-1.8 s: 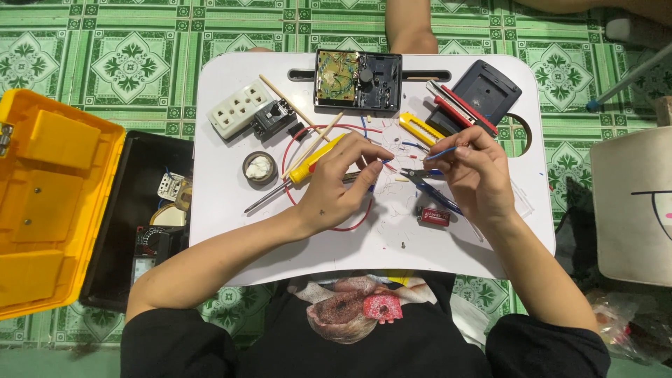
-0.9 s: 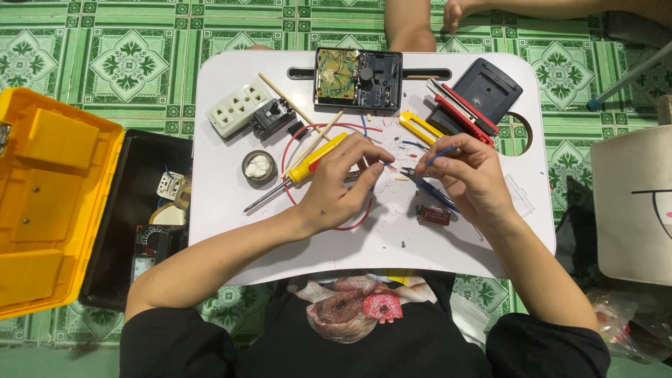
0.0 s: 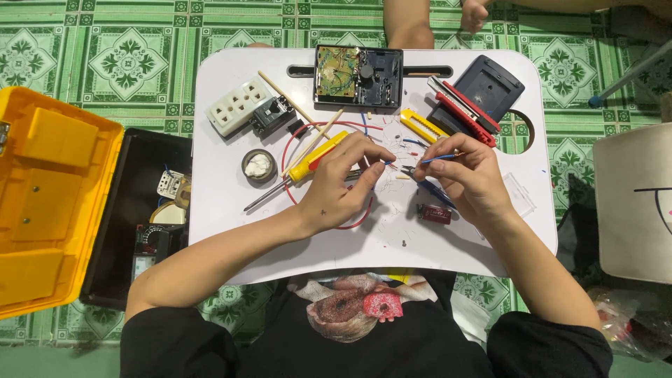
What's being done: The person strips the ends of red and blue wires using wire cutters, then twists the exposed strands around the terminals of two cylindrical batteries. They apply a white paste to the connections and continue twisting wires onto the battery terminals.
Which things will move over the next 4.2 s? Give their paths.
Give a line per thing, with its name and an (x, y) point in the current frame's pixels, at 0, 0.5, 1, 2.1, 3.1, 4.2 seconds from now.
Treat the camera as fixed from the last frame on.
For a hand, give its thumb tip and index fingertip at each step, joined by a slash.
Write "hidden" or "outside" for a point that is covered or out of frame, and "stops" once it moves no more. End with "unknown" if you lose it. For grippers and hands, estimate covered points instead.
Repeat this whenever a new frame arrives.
short blue wire: (440, 158) (440, 158) (438, 159) (412, 170) hidden (402, 187)
left hand: (382, 162)/(394, 159) (383, 163)/(395, 160) (383, 164)/(395, 161) (382, 165)/(392, 164) (393, 186)/(397, 180) (388, 187)/(392, 185)
right hand: (435, 165)/(440, 155) (435, 165)/(439, 155) (436, 165)/(440, 154) (419, 174)/(416, 157) (406, 183)/(405, 182) (406, 189)/(407, 187)

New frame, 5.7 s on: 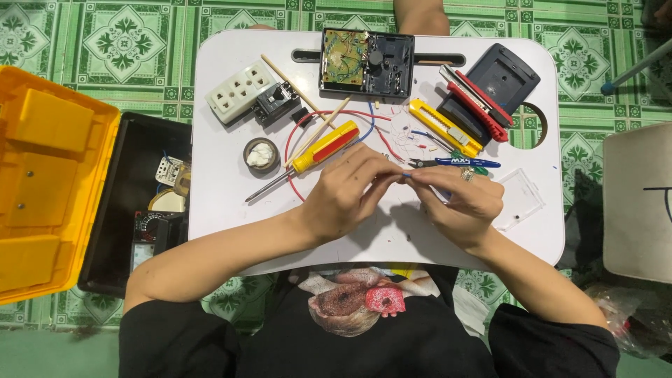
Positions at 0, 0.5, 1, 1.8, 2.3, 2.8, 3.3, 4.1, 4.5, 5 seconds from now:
left hand: (398, 171)/(398, 169) (391, 166)/(394, 167) (394, 162)/(398, 158) (398, 177)/(400, 179) (400, 191)/(399, 188) (396, 181)/(399, 179) (394, 166)/(400, 160) (399, 172)/(400, 169) stops
right hand: (416, 181)/(419, 178) (408, 176)/(414, 173) (409, 170)/(410, 169) (410, 177)/(406, 171) (407, 180)/(406, 183) (412, 178)/(410, 177) (424, 169)/(421, 169) (421, 172)/(418, 170) (419, 173)/(416, 170) (416, 174)/(413, 172)

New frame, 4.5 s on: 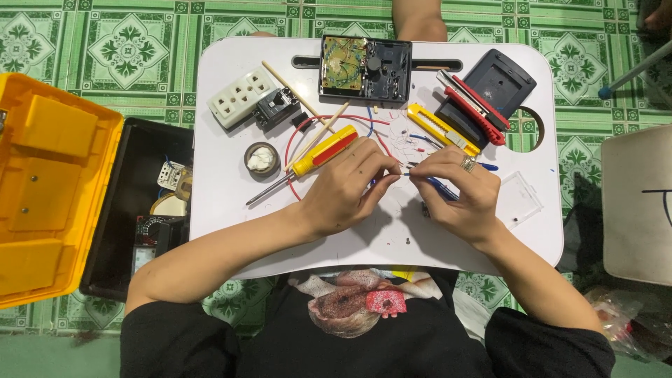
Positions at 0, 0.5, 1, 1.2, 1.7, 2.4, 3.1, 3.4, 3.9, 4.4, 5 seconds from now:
short blue wire: hidden hidden hidden hidden hidden hidden (407, 178) (407, 177) (408, 174) (415, 167) (423, 164)
left hand: (396, 172)/(396, 170) (396, 173)/(397, 170) (394, 173)/(395, 171) (395, 173)/(394, 173) (395, 172)/(396, 173) (394, 172)/(395, 172) (396, 173)/(397, 171) (396, 172)/(398, 172) (398, 172)/(398, 165) (397, 179)/(396, 150) (390, 173)/(391, 148)
right hand: (415, 173)/(412, 171) (412, 175)/(409, 173) (412, 176)/(408, 173) (412, 176)/(408, 174) (411, 175)/(408, 172) (410, 177)/(407, 173) (414, 174)/(411, 171) (414, 173)/(408, 171) (416, 173)/(411, 169) (422, 170)/(420, 168) (428, 158)/(428, 155)

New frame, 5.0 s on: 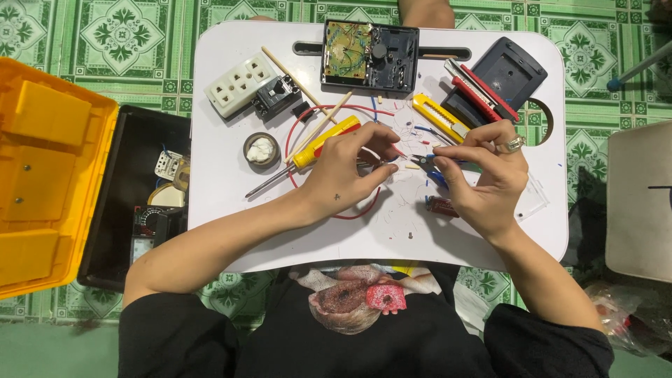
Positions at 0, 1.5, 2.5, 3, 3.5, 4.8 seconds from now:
short blue wire: hidden (401, 155) (403, 148) (413, 143) (422, 133) (411, 141)
black and blue cylindrical battery: hidden hidden (385, 171) (388, 163) (398, 151) (397, 148)
left hand: (396, 166)/(397, 140) (400, 164)/(392, 131) (378, 182)/(389, 156) (389, 177)/(398, 142) (393, 170)/(408, 136) (400, 170)/(405, 131)
right hand: (436, 152)/(436, 148) (430, 156)/(435, 152) (435, 153)/(441, 149) (445, 147)/(451, 145) (454, 151)/(466, 144) (442, 163)/(452, 152)

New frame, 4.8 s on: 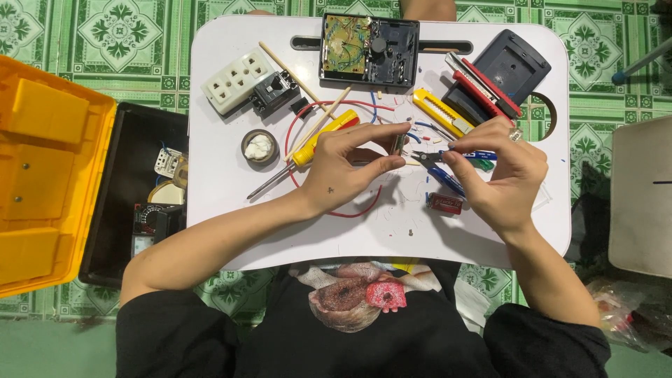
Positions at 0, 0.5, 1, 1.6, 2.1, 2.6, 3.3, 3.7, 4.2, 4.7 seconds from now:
short blue wire: (435, 156) (429, 156) (411, 168) (412, 164) (411, 161) (245, 159) hidden hidden hidden hidden
short blue wire: (414, 136) (413, 133) (410, 136) (406, 133) (404, 128) (260, 136) hidden hidden hidden hidden
black and blue cylindrical battery: (399, 144) (400, 150) (397, 154) (395, 151) (390, 147) (231, 148) hidden hidden hidden hidden
left hand: (402, 166)/(408, 127) (405, 173)/(407, 121) (402, 175)/(400, 125) (402, 169)/(393, 121) (394, 163)/(389, 119) (225, 160)/(239, 126) (233, 150)/(234, 156) stops
right hand: (446, 158)/(456, 147) (431, 154)/(438, 148) (421, 164)/(427, 157) (419, 164)/(426, 158) (417, 174)/(424, 151) (490, 189)/(501, 172) (486, 176)/(494, 169) (483, 179)/(493, 171) (481, 180)/(489, 173) (479, 180)/(487, 172)

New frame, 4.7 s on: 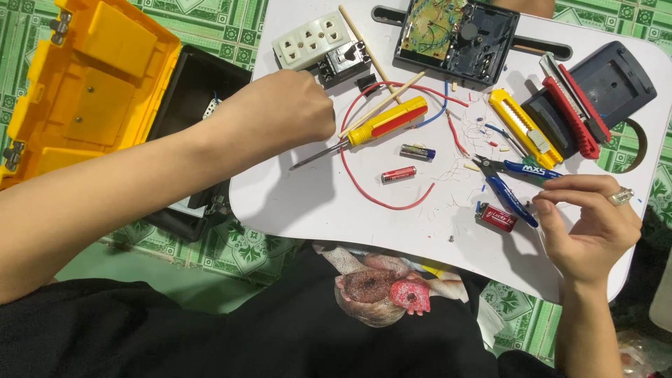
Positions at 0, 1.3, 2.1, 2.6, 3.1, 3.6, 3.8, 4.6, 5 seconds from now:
short blue wire: hidden hidden (275, 122) (304, 135) (309, 136) (310, 133) (315, 134) (312, 134) (311, 146)
short blue wire: hidden hidden (286, 90) (297, 98) (294, 105) (293, 103) (297, 104) (299, 103) (297, 111)
black and blue cylindrical battery: hidden hidden (259, 107) (283, 119) (285, 129) (286, 127) (292, 127) (293, 129) (296, 136)
left hand: (299, 109)/(296, 115) (296, 104)/(296, 116) (248, 122)/(266, 87) (285, 143)/(283, 105) (300, 150)/(281, 113) (298, 145)/(283, 108) (308, 146)/(287, 109) (309, 143)/(284, 110) (314, 146)/(285, 120)
right hand: (536, 200)/(548, 194) (333, 107)/(324, 72) (349, 78)/(338, 61) (329, 79)/(307, 76) (335, 133)/(338, 129) (331, 137)/(336, 136) (328, 142)/(329, 139) (316, 139)/(322, 143) (317, 145)/(330, 147)

